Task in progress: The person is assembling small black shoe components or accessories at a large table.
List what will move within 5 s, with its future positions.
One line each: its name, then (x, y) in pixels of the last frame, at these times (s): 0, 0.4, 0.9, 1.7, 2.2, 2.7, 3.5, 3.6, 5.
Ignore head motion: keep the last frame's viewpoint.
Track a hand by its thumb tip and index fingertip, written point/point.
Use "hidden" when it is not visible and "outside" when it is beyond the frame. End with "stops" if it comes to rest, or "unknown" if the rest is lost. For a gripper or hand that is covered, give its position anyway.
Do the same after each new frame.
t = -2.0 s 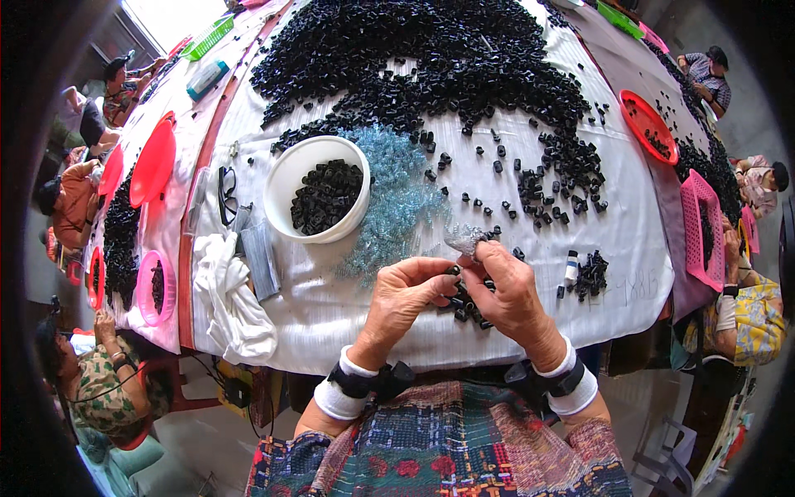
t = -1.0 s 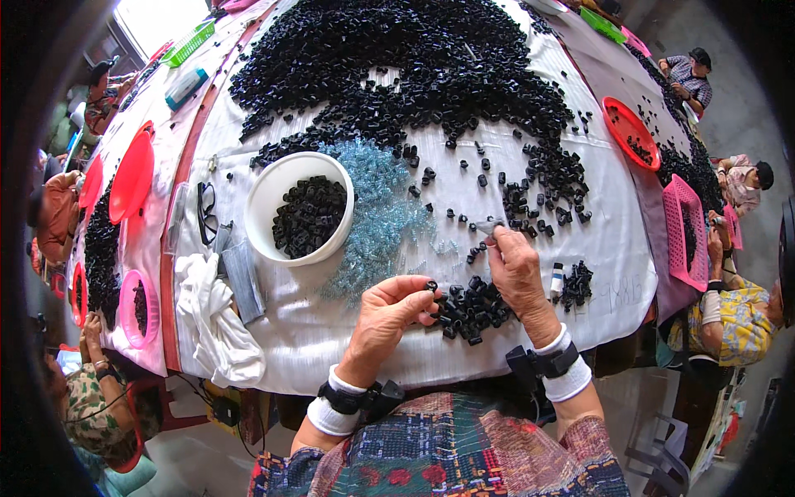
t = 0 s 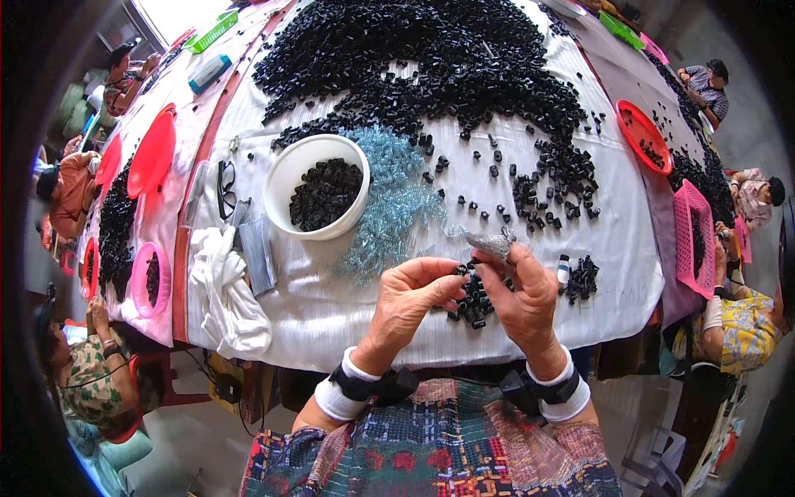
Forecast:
small black plastic cap: (462, 270) (463, 274) (462, 282) (457, 281) (459, 281) (463, 285) (469, 289) (470, 289) hidden
left hand: (454, 279)/(456, 267) (456, 285)/(458, 272) (457, 292)/(458, 279) (450, 277)/(456, 275) (450, 282)/(454, 282) (454, 282)/(458, 284) (466, 292)/(467, 298) (467, 293)/(468, 298) (303, 272)/(307, 258)
right hand: (483, 268)/(487, 247) (479, 274)/(480, 257) (475, 281)/(476, 265) (459, 292)/(474, 267) (447, 298)/(463, 275) (453, 296)/(470, 283) (460, 300)/(474, 286) (461, 300)/(474, 286) (484, 320)/(491, 313)

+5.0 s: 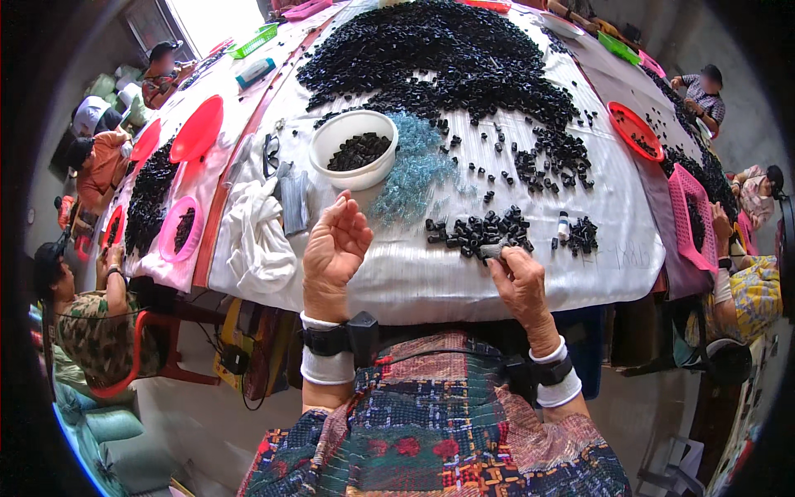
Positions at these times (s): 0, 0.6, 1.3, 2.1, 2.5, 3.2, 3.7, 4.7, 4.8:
small black plastic cap: hidden hidden hidden (485, 199) (471, 191) (471, 203) (448, 212) (434, 211) (439, 211)
left hand: (337, 204)/(341, 194) (344, 203)/(347, 194) (394, 197)/(400, 194) (418, 200)/(426, 198) (454, 187)/(464, 187) (455, 205)/(466, 203) (437, 208)/(447, 207) (426, 213)/(429, 207) (429, 214)/(432, 208)
right hand: (493, 262)/(499, 254) (480, 256)/(485, 246) (507, 204)/(503, 194) (491, 191)/(491, 178) (479, 188)/(476, 168) (480, 209)/(481, 190) (554, 207)/(554, 195) (465, 219)/(461, 203) (468, 218)/(463, 202)

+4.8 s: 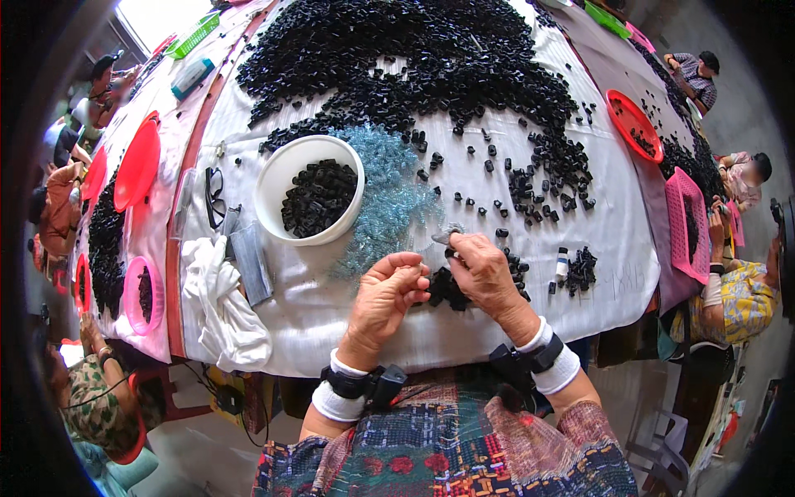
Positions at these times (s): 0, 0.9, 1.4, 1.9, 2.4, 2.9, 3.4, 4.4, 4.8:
small black plastic cap: (422, 261) (446, 259) (436, 257) (432, 262) (442, 267) (469, 274) (477, 283) (464, 270) (450, 266)
left hand: (412, 267)/(414, 257) (435, 260)/(449, 262) (425, 260)/(432, 258) (422, 268)/(427, 259) (434, 272)/(437, 264) (465, 285)/(468, 274) (473, 290)/(471, 277) (462, 280)/(461, 268) (445, 275)/(447, 263)
right hand: (456, 260)/(449, 244) (481, 272)/(486, 254) (490, 257)/(492, 242) (471, 249)/(461, 231) (471, 246)/(462, 219) (484, 263)/(499, 224) (485, 280)/(500, 247) (513, 257)/(521, 235) (522, 246)/(524, 234)

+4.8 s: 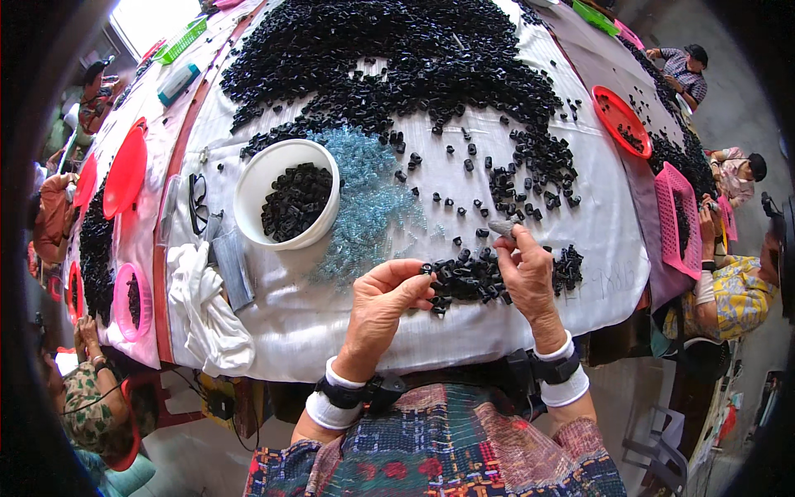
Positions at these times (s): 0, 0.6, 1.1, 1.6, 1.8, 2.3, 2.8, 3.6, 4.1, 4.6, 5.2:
small black plastic cap: (427, 268) (417, 270) (423, 270) (445, 273) (448, 278) (449, 285) stops
left hand: (422, 278)/(425, 266) (410, 279)/(413, 269) (418, 279)/(420, 269) (442, 284)/(442, 272) (446, 288)/(444, 275) (448, 296)/(445, 281) (446, 297)/(446, 287) (437, 289)/(443, 292) stops
right hand: (503, 247)/(505, 234) (464, 239)/(462, 229) (465, 241)/(463, 229) (461, 269)/(461, 255) (463, 275)/(464, 262) (458, 280)/(463, 254) (457, 283)/(461, 270) (457, 293)/(459, 278) (430, 307)/(445, 277) (440, 297)/(455, 280) (440, 303)/(454, 290)

